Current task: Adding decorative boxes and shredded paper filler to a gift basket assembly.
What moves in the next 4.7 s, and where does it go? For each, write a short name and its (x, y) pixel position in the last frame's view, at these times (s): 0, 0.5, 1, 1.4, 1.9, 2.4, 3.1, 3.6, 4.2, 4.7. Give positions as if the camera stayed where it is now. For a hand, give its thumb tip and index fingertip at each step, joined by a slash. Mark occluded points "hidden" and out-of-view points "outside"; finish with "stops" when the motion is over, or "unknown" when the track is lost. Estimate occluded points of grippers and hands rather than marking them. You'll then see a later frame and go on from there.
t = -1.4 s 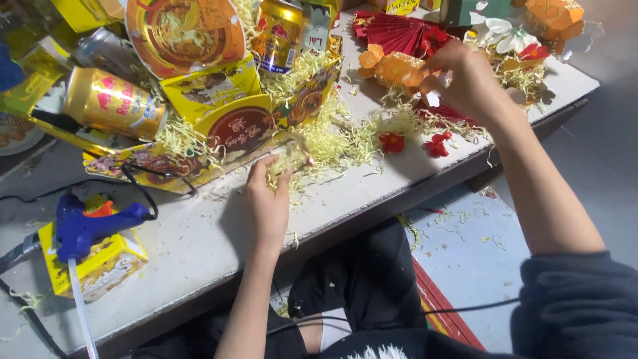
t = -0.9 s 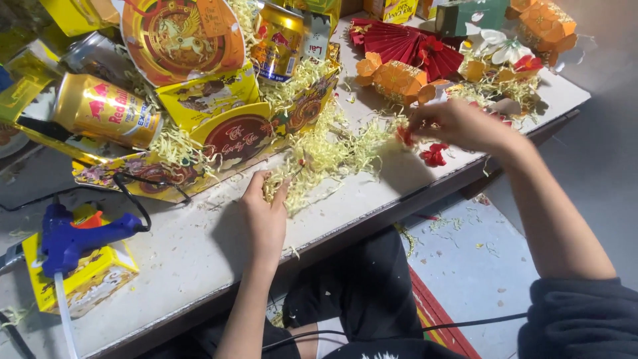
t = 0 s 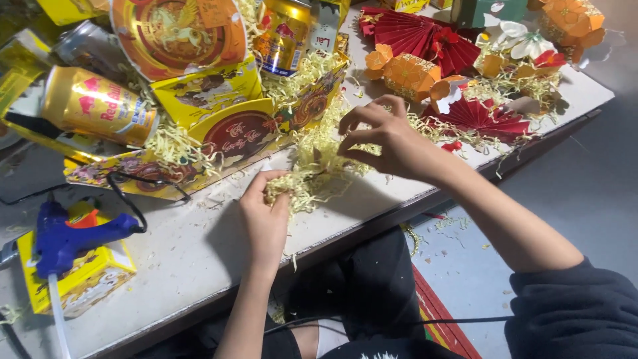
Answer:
pale yellow shredded paper: (314, 165) (313, 171) (326, 163) (335, 155) (335, 155) (327, 148) (289, 170) (292, 171) (322, 169) (322, 169)
small red flower: (452, 147) (452, 147) (452, 147) (452, 147) (456, 154) (472, 90) (472, 90) (472, 90) hidden hidden
thin dark twig: hidden (335, 161) (428, 86) hidden hidden hidden hidden hidden hidden hidden
gold leaf ornament sprig: hidden hidden hidden hidden hidden (352, 140) (347, 140) (366, 106) (308, 128) (229, 201)
left hand: (286, 196)/(288, 175) (288, 199)/(294, 180) (296, 193)/(291, 168) (303, 193)/(293, 156) (309, 186)/(300, 158) (335, 179)/(342, 161) (329, 194)/(320, 167) (335, 203)/(319, 177) (325, 142)/(311, 142) (243, 215)/(246, 221)
right hand: (344, 158)/(343, 154) (349, 155)/(346, 152) (446, 61)/(438, 64) (520, 2)/outside (445, 167)/(441, 156) (372, 145)/(359, 126) (345, 142)/(351, 127) (376, 100)/(385, 93) (329, 119)/(336, 120) (364, 142)/(361, 123)

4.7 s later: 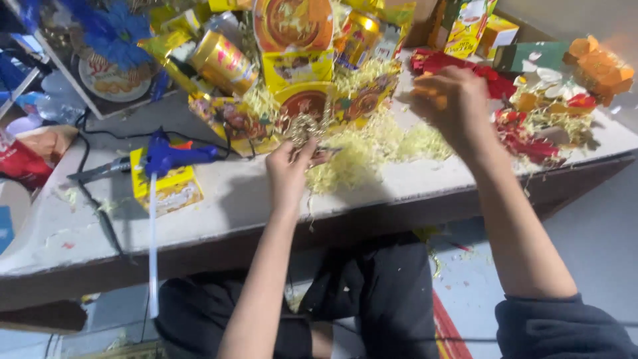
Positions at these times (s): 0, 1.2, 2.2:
pale yellow shredded paper: (359, 155) (349, 149) (376, 104)
left hand: (313, 142)/(311, 151) (319, 155)/(304, 128) (308, 151)/(301, 138)
right hand: (410, 109)/(411, 94) (498, 81)/(520, 63) (384, 29)/(370, 5)

